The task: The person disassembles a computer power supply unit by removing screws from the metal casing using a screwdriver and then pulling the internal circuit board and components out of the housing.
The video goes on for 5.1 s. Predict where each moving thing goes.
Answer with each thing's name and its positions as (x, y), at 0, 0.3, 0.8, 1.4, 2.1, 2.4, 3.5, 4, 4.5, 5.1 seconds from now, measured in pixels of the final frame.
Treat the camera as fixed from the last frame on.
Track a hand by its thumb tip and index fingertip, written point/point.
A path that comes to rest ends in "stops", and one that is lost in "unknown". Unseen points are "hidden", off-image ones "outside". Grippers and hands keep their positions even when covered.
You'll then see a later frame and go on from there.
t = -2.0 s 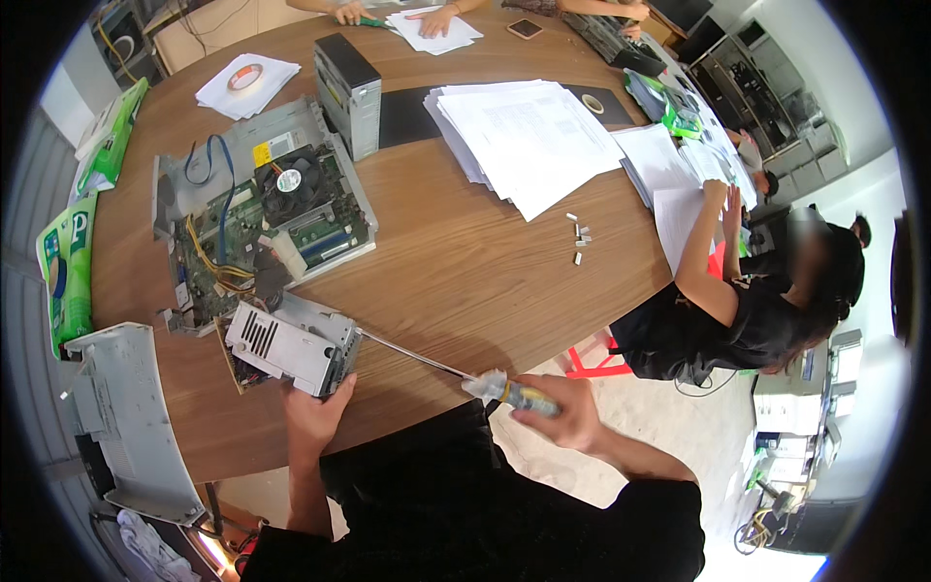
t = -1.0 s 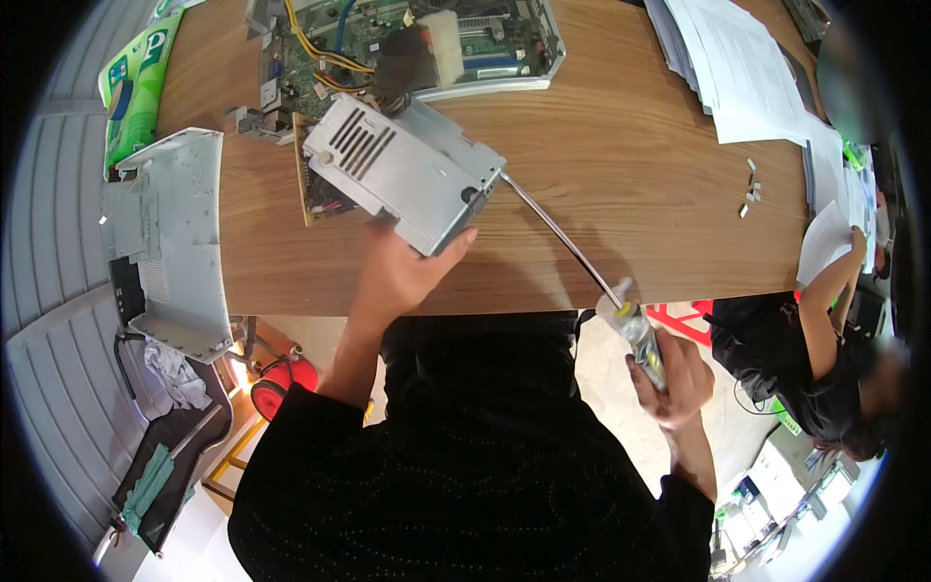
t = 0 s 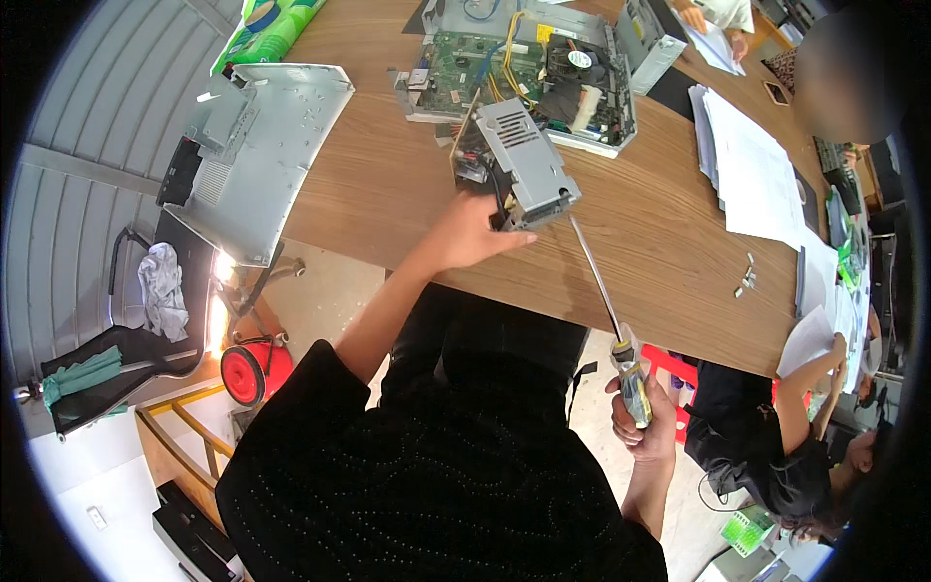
grey metal power supply casing: (524, 164) (523, 168) (524, 169) (571, 202) (559, 268) (556, 269) (546, 284) (521, 251) (531, 234) (514, 209)
green power supply circuit board: (468, 143) (470, 139) (471, 139) (505, 157) (528, 200) (526, 201) (513, 217) (519, 194) (522, 146) (544, 168)
screwdriver with plastic-wrapped handle: (620, 342) (645, 307) (655, 254) (670, 271) stops
left hand: (529, 239)/(523, 206) (512, 239)/(504, 208) (429, 185)/(417, 153) (465, 216)/(458, 171) (484, 239)/(448, 177) (486, 240)/(447, 177) (495, 256)/(480, 214) (460, 218)/(448, 152) (466, 222)/(457, 143) (488, 212)/(460, 130)
right hand: (654, 370)/(611, 388) (644, 356)/(662, 334) (644, 279)/(667, 245) (584, 191)/(616, 167) (605, 246)/(605, 224) (604, 252)/(605, 227) (584, 272)/(604, 234) (530, 220)/(549, 113) (526, 181)/(510, 107) (569, 201)/(520, 130)

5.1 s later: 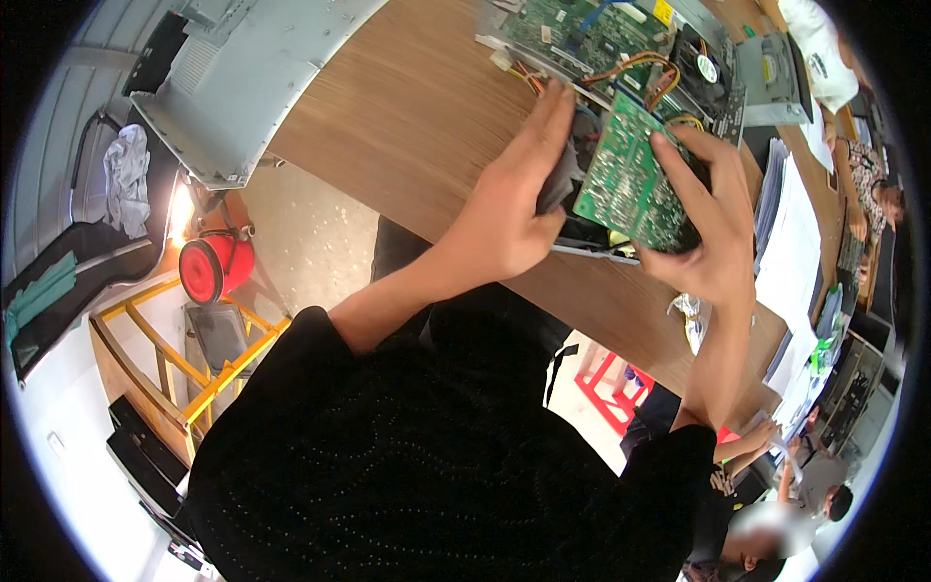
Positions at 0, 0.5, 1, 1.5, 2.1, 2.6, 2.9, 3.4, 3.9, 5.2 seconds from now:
grey metal power supply casing: (573, 196) (583, 178) (594, 188) (587, 203) (591, 240) (585, 249) (578, 248) (542, 263) (568, 277) (565, 270)
green power supply circuit board: (637, 178) (621, 235) (610, 243) (623, 195) (610, 186) (614, 195) (613, 198) (579, 208) (619, 226) (596, 215)
left hand: (552, 198)/(560, 90) (574, 230)/(570, 116) (556, 260)/(563, 124) (583, 196)/(578, 109) (581, 157)/(567, 114) (579, 161)/(560, 114) (563, 149)/(551, 124) (519, 175)/(513, 127) (603, 244)/(644, 189) (433, 103)/(433, 63)
right hand: (651, 232)/(651, 139) (646, 283)/(632, 215) (634, 255)/(618, 227) (646, 251)/(637, 180) (616, 239)/(615, 173) (712, 253)/(727, 227) (634, 296)/(652, 257) (621, 275)/(632, 249) (610, 275)/(639, 231) (638, 281)/(644, 247)

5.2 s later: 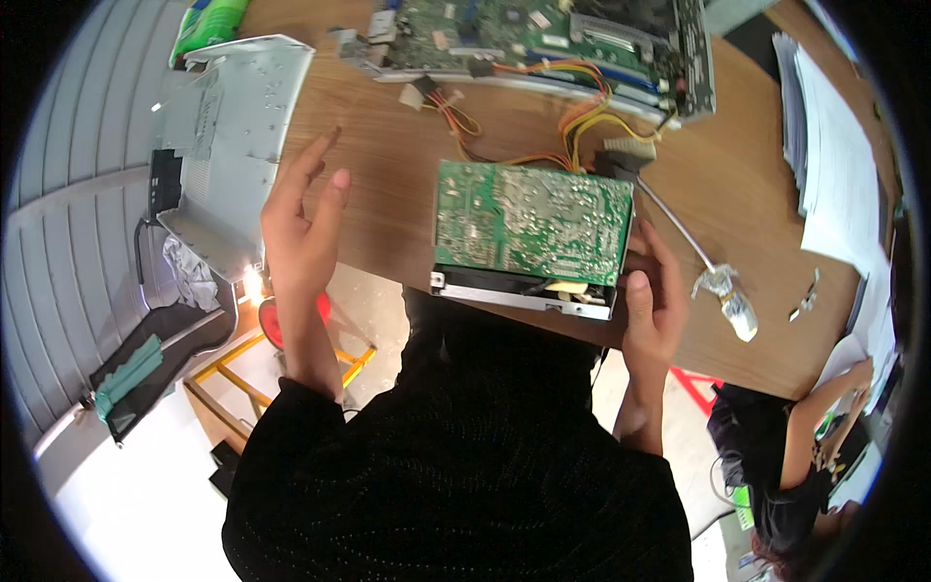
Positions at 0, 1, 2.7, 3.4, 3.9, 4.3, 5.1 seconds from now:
grey metal power supply casing: (524, 288) (498, 239) (498, 239) (498, 239) (491, 222) (491, 230) (486, 280)
green power supply circuit board: (532, 223) (531, 206) (531, 206) (531, 206) (516, 190) (523, 190) (498, 230)
left hand: (344, 174)/(332, 136) (230, 138)/(229, 120) (439, 323)/(443, 298) (444, 252)/(442, 204) (478, 209)/(472, 143) (482, 200)/(484, 149) (418, 234)/(407, 206)
right hand: (632, 274)/(641, 227) (679, 202)/(688, 159) (479, 303)/(474, 291) (482, 265)/(474, 254) (484, 253)/(483, 249) (485, 256)/(485, 249) (515, 274)/(522, 267)

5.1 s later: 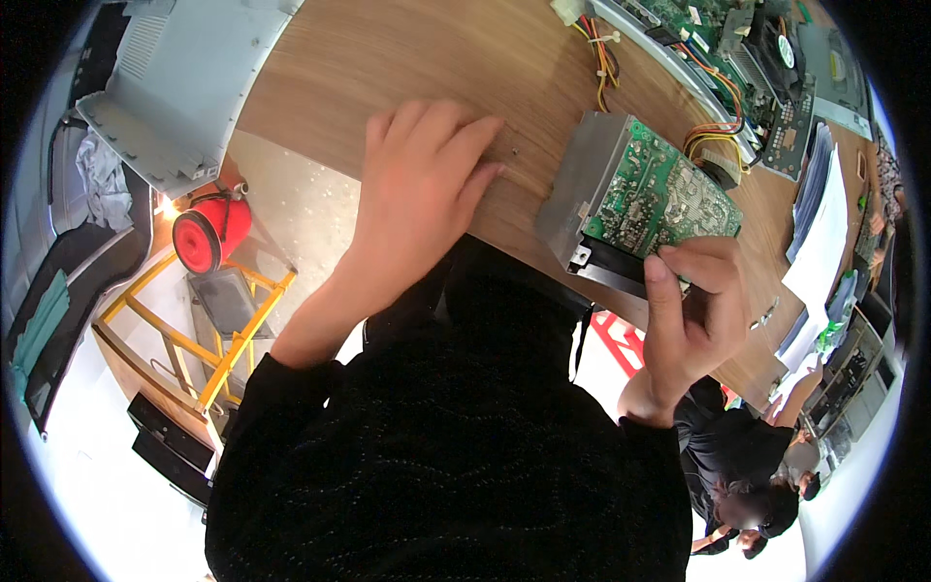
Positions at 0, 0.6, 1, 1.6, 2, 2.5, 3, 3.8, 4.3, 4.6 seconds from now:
screwdriver with plastic-wrapped handle: (746, 321) (746, 321) (746, 321) (746, 321) (746, 321) (746, 321) (746, 321) (746, 321) (746, 321) (723, 297)
left hand: (490, 164)/(498, 126) (538, 137)/(545, 121) (599, 121)/(611, 105) (605, 127)/(609, 114) (634, 140)/(626, 119) (636, 138)/(616, 131) (638, 138)/(614, 116) outside outside outside
right hand: (644, 257)/(667, 257) (717, 225)/(727, 214) (660, 146)/(643, 125) (664, 153)/(660, 137) (632, 269)/(660, 165) (632, 261)/(667, 164) (627, 258)/(666, 160) (625, 258)/(665, 162) (643, 257)/(689, 176) (733, 306)/(753, 292)

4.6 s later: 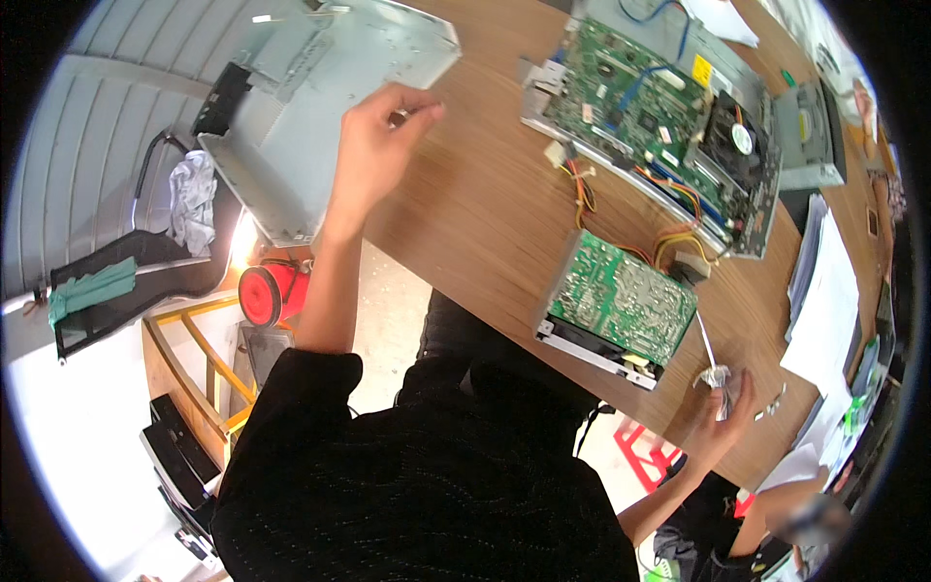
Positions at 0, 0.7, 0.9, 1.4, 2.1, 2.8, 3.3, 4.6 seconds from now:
screwdriver with plastic-wrapped handle: (716, 378) (820, 393) (784, 366) (765, 350) (748, 360) (758, 345) (748, 344) (670, 198)
left hand: (429, 109)/(427, 104) (565, 229)/(575, 213) (569, 234)/(579, 224) (574, 232)/(577, 225) (564, 228)/(570, 216) (560, 250)/(573, 238) (559, 247)/(571, 238) (562, 216)/(570, 204)
right hand: (726, 385)/(749, 368) (802, 453)/(840, 414) (825, 465)/(867, 396) (814, 437)/(857, 371) (789, 459)/(838, 392) (811, 425)/(837, 362) (802, 424)/(836, 360) (742, 305)/(788, 233)

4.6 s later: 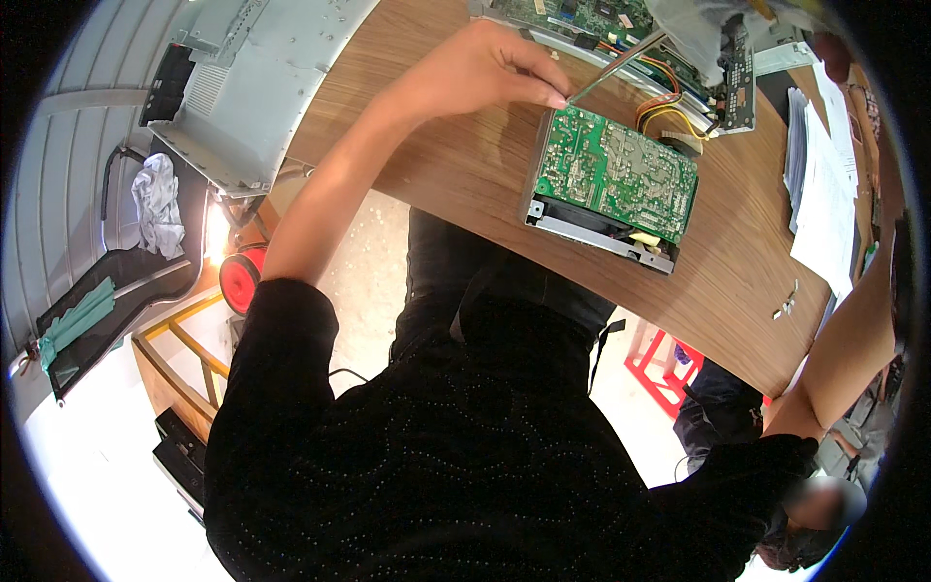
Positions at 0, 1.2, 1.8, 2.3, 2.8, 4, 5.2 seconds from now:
grey metal power supply casing: (602, 227) (602, 227) (602, 227) (602, 227) (572, 230) (589, 227) (603, 230)
green power supply circuit board: (617, 173) (617, 173) (617, 173) (617, 173) (597, 182) (613, 183) (623, 187)
screwdriver with plastic-wrapped handle: (676, 29) (698, 10) outside (746, 24) (701, 57) (709, 41) (722, 20)
left hand: (552, 101)/(559, 90) (622, 99)/(622, 83) (602, 78)/(587, 69) (635, 88)/(643, 75) (541, 244)/(515, 127) (575, 252)/(538, 132) unknown

